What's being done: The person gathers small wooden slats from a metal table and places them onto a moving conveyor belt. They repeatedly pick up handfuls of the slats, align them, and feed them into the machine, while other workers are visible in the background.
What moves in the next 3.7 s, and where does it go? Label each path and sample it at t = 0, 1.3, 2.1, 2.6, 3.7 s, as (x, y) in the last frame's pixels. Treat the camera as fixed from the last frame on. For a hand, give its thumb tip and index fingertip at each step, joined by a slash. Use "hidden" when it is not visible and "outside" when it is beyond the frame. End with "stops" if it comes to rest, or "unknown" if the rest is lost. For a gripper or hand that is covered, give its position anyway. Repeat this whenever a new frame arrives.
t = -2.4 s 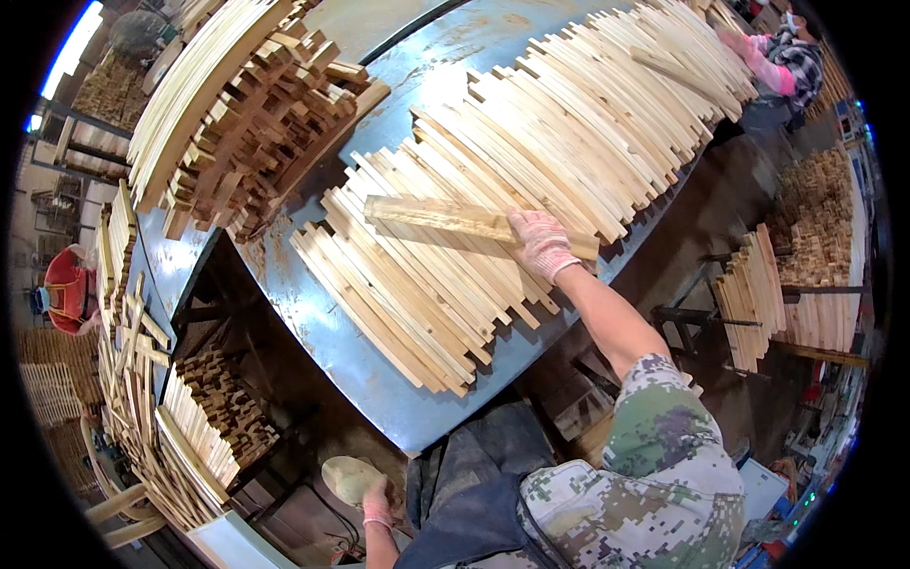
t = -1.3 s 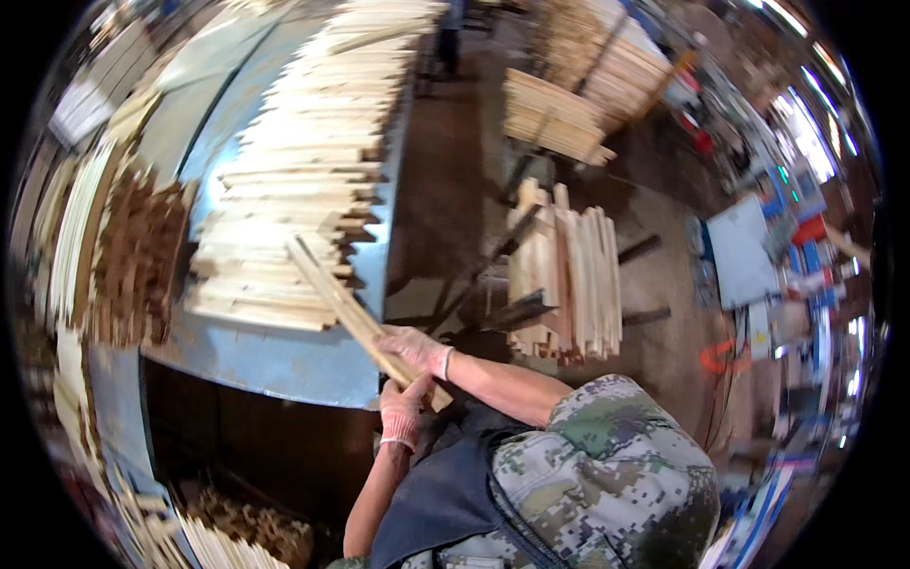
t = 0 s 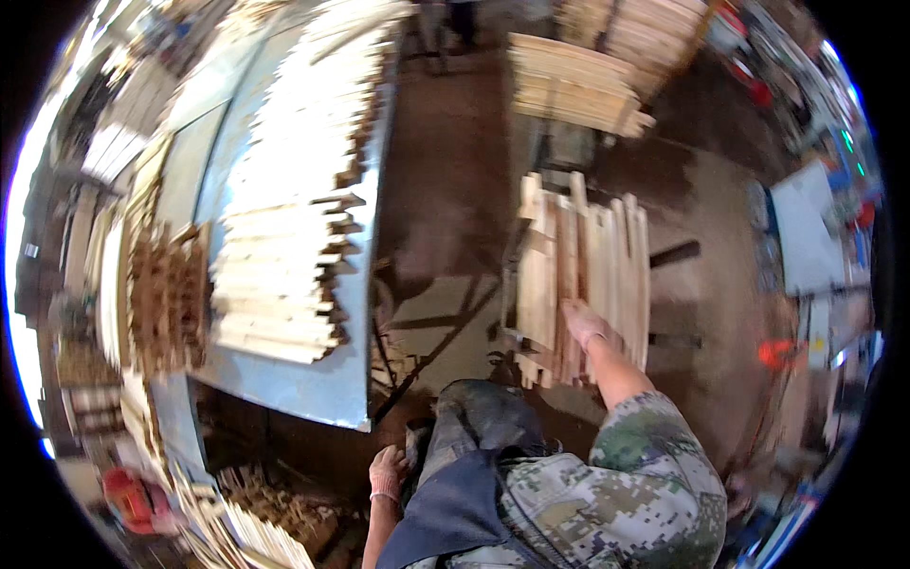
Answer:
wide batch of pale wooden slats: (280, 282) (280, 282) (272, 299) (294, 297) (235, 397)
left hand: (391, 446)/(395, 445) (301, 401)/(292, 403) (269, 381)/(265, 392) (286, 384)/(285, 380) (285, 491)/(274, 481)
right hand: (568, 301)/(574, 301) (354, 190)/(368, 176) (289, 235)/(294, 220) (329, 261)/(337, 253) (265, 318)/(268, 320)

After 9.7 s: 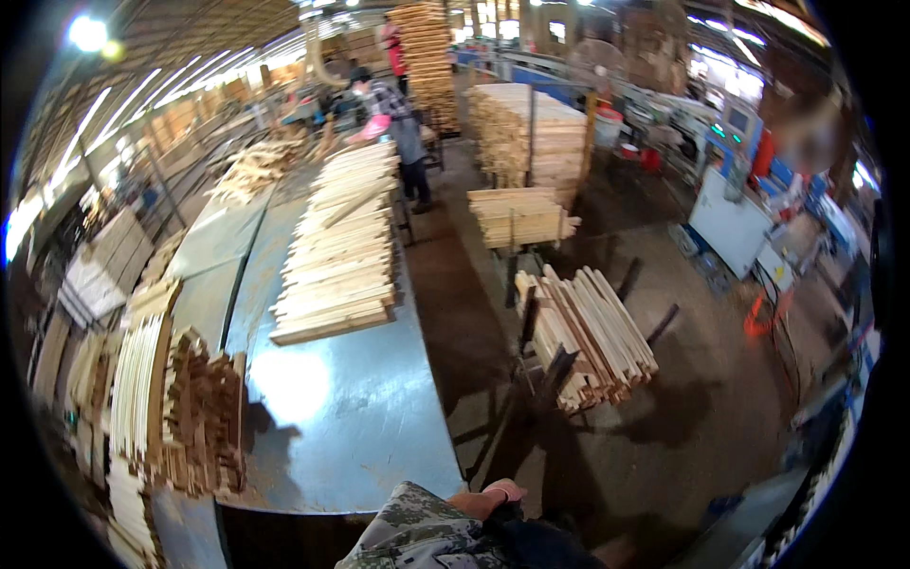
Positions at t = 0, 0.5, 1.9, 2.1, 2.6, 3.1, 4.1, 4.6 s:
left hand: (523, 493)/(517, 495) (570, 464)/(561, 468) (739, 427)/(731, 425) (743, 431)/(734, 429) (799, 409)/(793, 411) unknown

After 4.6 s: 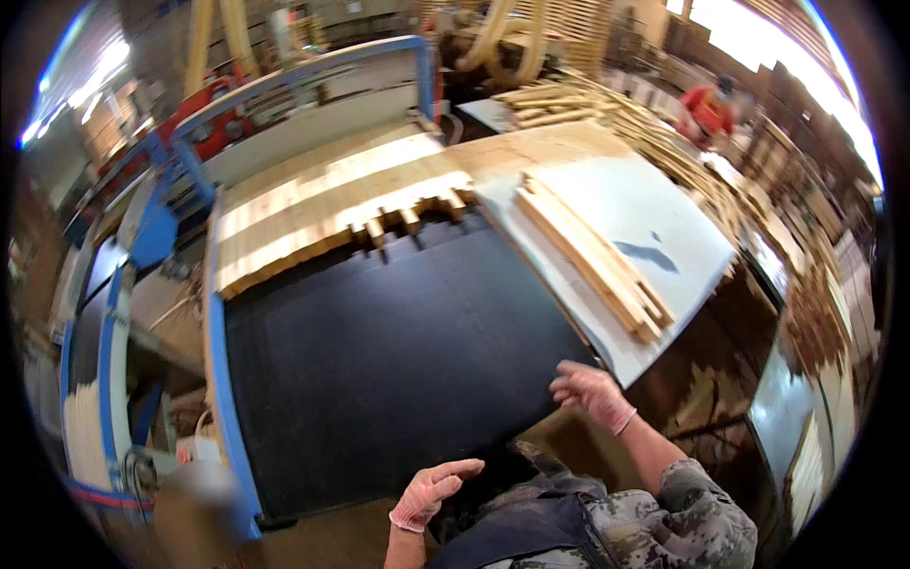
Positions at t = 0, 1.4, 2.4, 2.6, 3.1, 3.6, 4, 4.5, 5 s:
left hand: (454, 477)/(472, 466) (722, 382)/(714, 390) (760, 296)/(756, 304) (764, 271)/(760, 277) (758, 248)/(754, 255) (752, 219)/(748, 225) (743, 202)/(737, 201) (727, 186)/(724, 179) (730, 183)/(728, 179)
right hand: (573, 375)/(559, 368) (661, 466)/(653, 472) (741, 349)/(735, 357) (755, 324)/(750, 330) (763, 294)/(759, 298) (762, 250)/(762, 255) (760, 220)/(764, 221) (756, 212)/(761, 213) (754, 203)/(758, 211)

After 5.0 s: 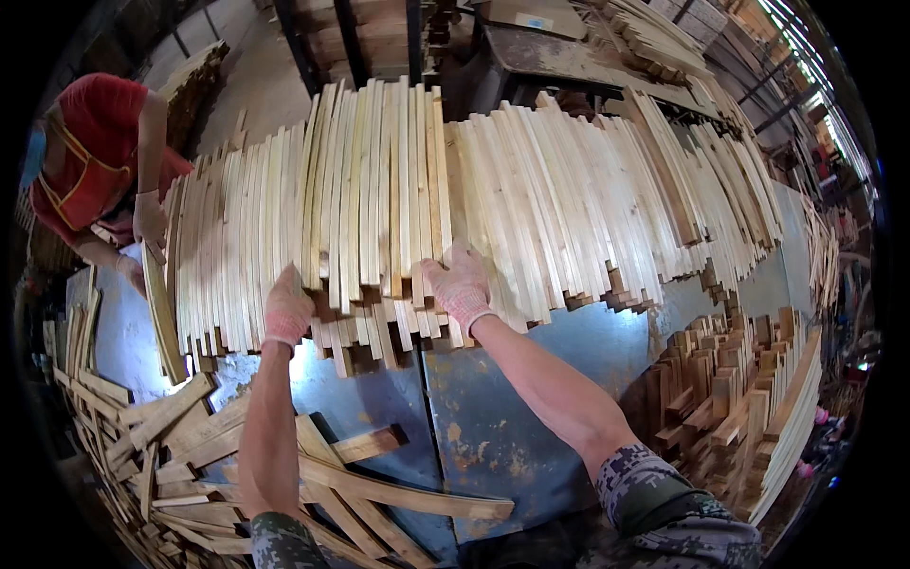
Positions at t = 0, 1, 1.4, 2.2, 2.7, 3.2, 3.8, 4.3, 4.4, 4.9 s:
bundle of yellowish wooden slats: (374, 196) (429, 319) (467, 383) hidden (797, 449) (796, 440) (784, 416) (802, 426) stops
left hand: (304, 296)/(291, 267) (346, 377)/(330, 353) (387, 442)/(340, 414) (775, 503)/(797, 454) (768, 511)/(767, 480) (781, 478)/(767, 478) (783, 490)/(770, 492) (701, 508)/(691, 500) (644, 483)/(630, 470) (446, 382)/(399, 368)
right hand: (428, 265)/(460, 242) (475, 358)/(504, 329) (522, 434)/(544, 387) unknown

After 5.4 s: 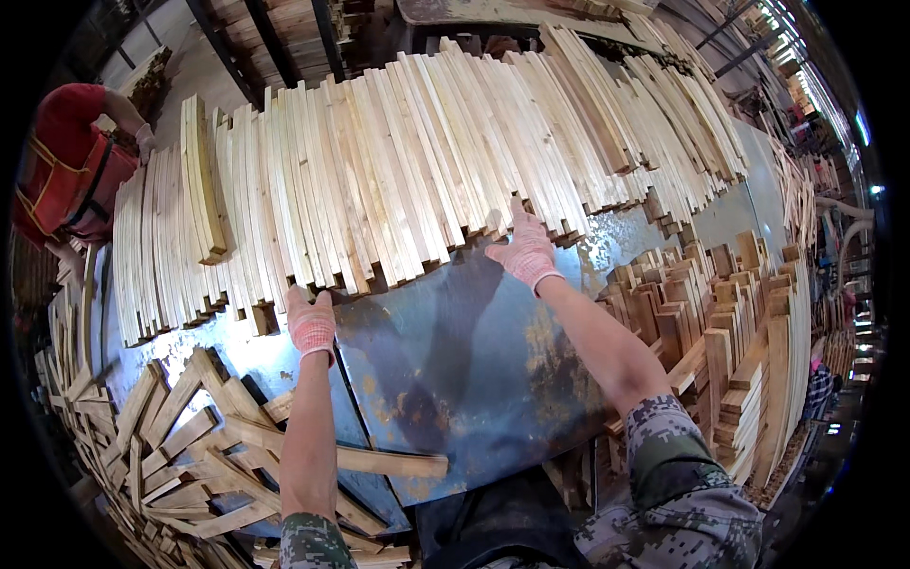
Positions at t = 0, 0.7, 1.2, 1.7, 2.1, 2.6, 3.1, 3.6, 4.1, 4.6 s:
wide batch of pale wooden slats: (398, 174) (405, 230) (455, 382) (446, 381) (454, 378) (441, 370) (457, 372) (474, 438) (489, 458) outside
flat tan wooden slat: (341, 457) (341, 457) (341, 457) (344, 507) (299, 512) (288, 505) (288, 505) (288, 505) hidden hidden
left hand: (322, 294)/(294, 286) (329, 353)/(320, 351) (374, 479)/(361, 468) (402, 491)/(369, 487) (314, 506)/(298, 495) (336, 394)/(310, 377) (341, 408)/(306, 390) (378, 468)/(361, 442) (380, 489)/(365, 453) outside/(350, 563)
right hand: (496, 252)/(523, 199) (507, 290)/(531, 243) (530, 425)/(563, 386) (530, 423)/(563, 380) (552, 416)/(580, 378) (562, 334)/(567, 317) (551, 336)/(558, 303) (550, 418)/(557, 390) (561, 430)/(556, 414) (563, 449)/(572, 445)

